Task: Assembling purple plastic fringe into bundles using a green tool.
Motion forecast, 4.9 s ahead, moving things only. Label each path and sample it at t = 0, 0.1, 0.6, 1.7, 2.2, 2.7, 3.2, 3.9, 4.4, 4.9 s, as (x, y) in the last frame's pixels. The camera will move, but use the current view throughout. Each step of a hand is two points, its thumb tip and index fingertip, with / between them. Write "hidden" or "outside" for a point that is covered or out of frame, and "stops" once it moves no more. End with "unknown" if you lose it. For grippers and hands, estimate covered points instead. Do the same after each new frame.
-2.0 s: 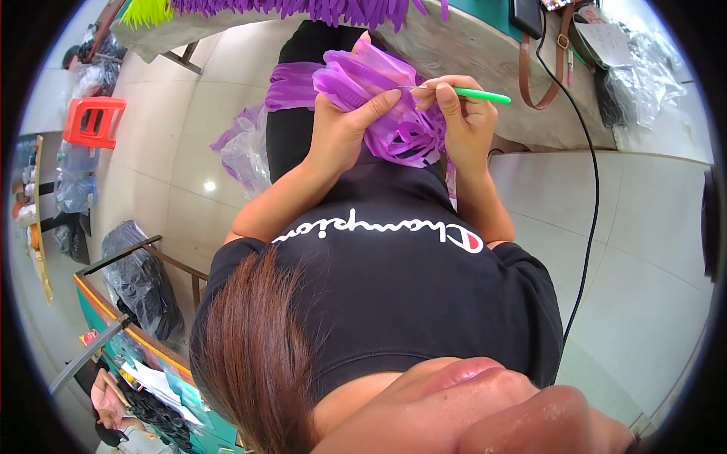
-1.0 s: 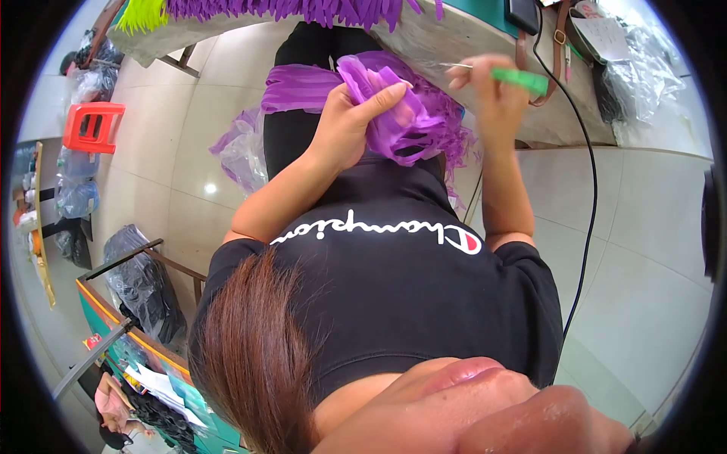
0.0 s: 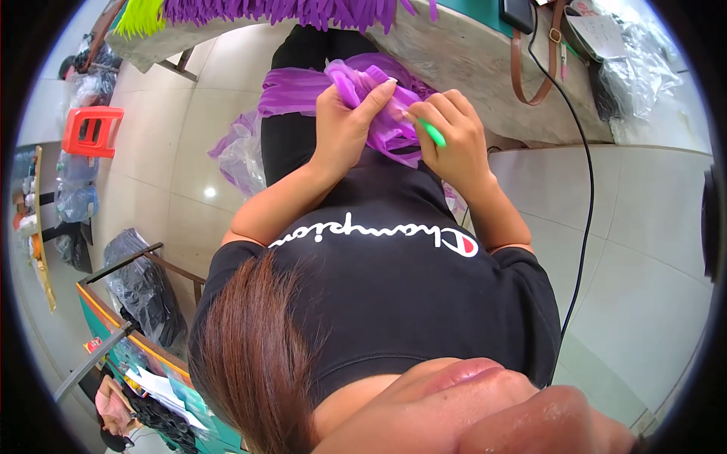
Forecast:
green-handled pick tool: (431, 132) (446, 116) (498, 116) hidden hidden hidden hidden hidden (496, 63) (477, 140)
pink-handled scissors: hidden hidden outside outside outside outside outside (457, 21) (455, 52) (442, 135)
bunched sheet of purple plastic fringe: (377, 107) (381, 105) (402, 115) (361, 99) (365, 83) (406, 106) (396, 127) (394, 126) (381, 117) (381, 116)
long slotted purple plastic strap: hidden hidden (411, 86) (641, 111) (509, 79) (442, 84) (419, 95) (403, 97) (386, 82) (401, 93)
left hand: (390, 84)/(392, 90) (385, 79)/(388, 85) (400, 100)/(392, 52) (282, 75)/(261, 76) (338, 47)/(354, 31) (415, 92)/(430, 89) (405, 98)/(437, 103) (413, 112)/(424, 94) (392, 86)/(400, 63) (395, 87)/(399, 58)
right hand: (418, 117)/(418, 109) (423, 117)/(425, 113) (452, 102)/(478, 109) unknown

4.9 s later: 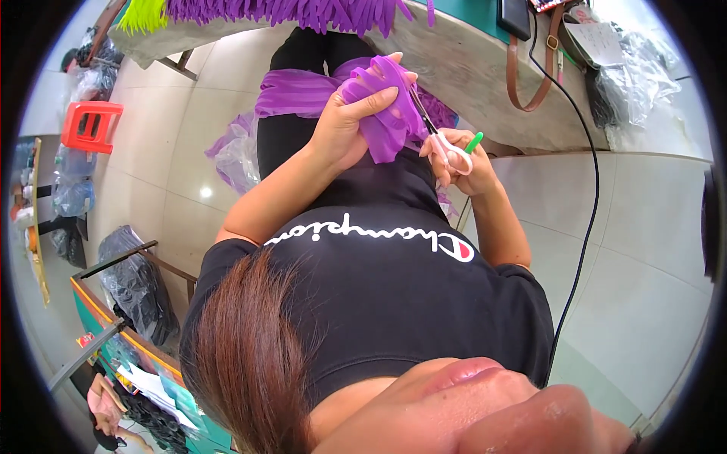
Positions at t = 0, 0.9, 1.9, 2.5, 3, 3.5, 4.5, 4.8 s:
green-handled pick tool: (474, 143) (470, 138) (474, 137) (486, 141) (477, 106) (516, 94) (473, 147) (471, 148)
pink-handled scissors: (438, 137) (436, 132) (443, 133) (458, 140) (462, 95) (495, 75) (453, 139) (448, 140)
bunched sheet of purple plastic fringe: (377, 117) (381, 124) (387, 124) (387, 129) (396, 134) (393, 137) (392, 128) (390, 128)
long slotted purple plastic strap: (398, 94) (401, 100) (406, 99) (404, 101) (411, 107) (410, 111) stops
left hand: (392, 88)/(397, 59) (405, 102)/(409, 67) (411, 107)/(416, 67) (410, 112)/(420, 71) (422, 127)/(429, 82) (424, 138)/(435, 83) (419, 134)/(435, 74) (418, 133)/(433, 71)
right hand: (448, 153)/(422, 151) (436, 150)/(419, 142) (443, 151)/(423, 144) (464, 155)/(440, 146) (435, 98)/(446, 78) (471, 75)/(481, 64) (445, 159)/(421, 156) (442, 161)/(418, 155)

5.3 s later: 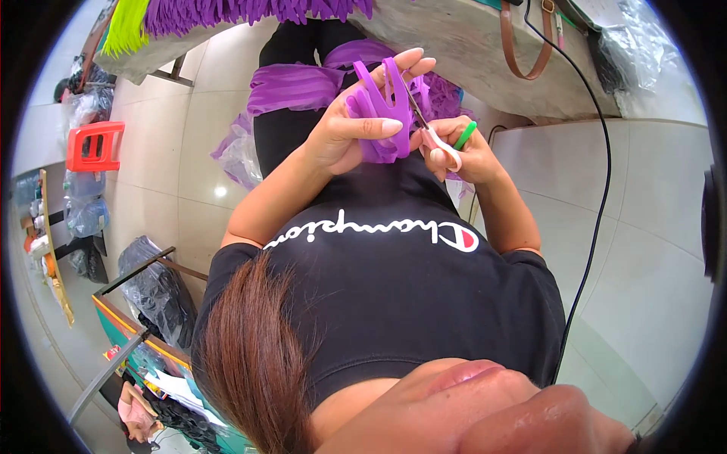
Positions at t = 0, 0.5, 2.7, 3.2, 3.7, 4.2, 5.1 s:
green-handled pick tool: (465, 135) (496, 109) hidden hidden hidden outside (577, 2)
pink-handled scissors: (432, 133) (464, 86) outside stops
bunched sheet of purple plastic fringe: (373, 123) (377, 122) (391, 116) (360, 95) (371, 98) (379, 110) (381, 101)
long slotted purple plastic strap: (392, 104) (395, 98) outside hidden hidden hidden hidden
left hand: (403, 127)/(414, 53) (403, 120)/(415, 54) (403, 113)/(421, 75) (369, 111)/(375, 55) (379, 90)/(396, 97) (384, 97)/(390, 100) (385, 95)/(398, 91)
right hand: (427, 154)/(410, 146) (453, 99)/(441, 90) unknown

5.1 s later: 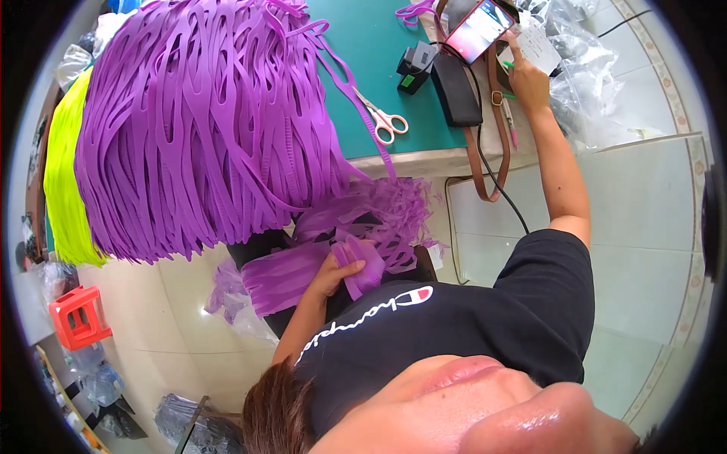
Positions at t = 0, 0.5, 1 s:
green-handled pick tool: (509, 65) (499, 69) (494, 69)
right hand: (513, 62)/(508, 34) (505, 67)/(494, 37) (499, 67)/(488, 38)

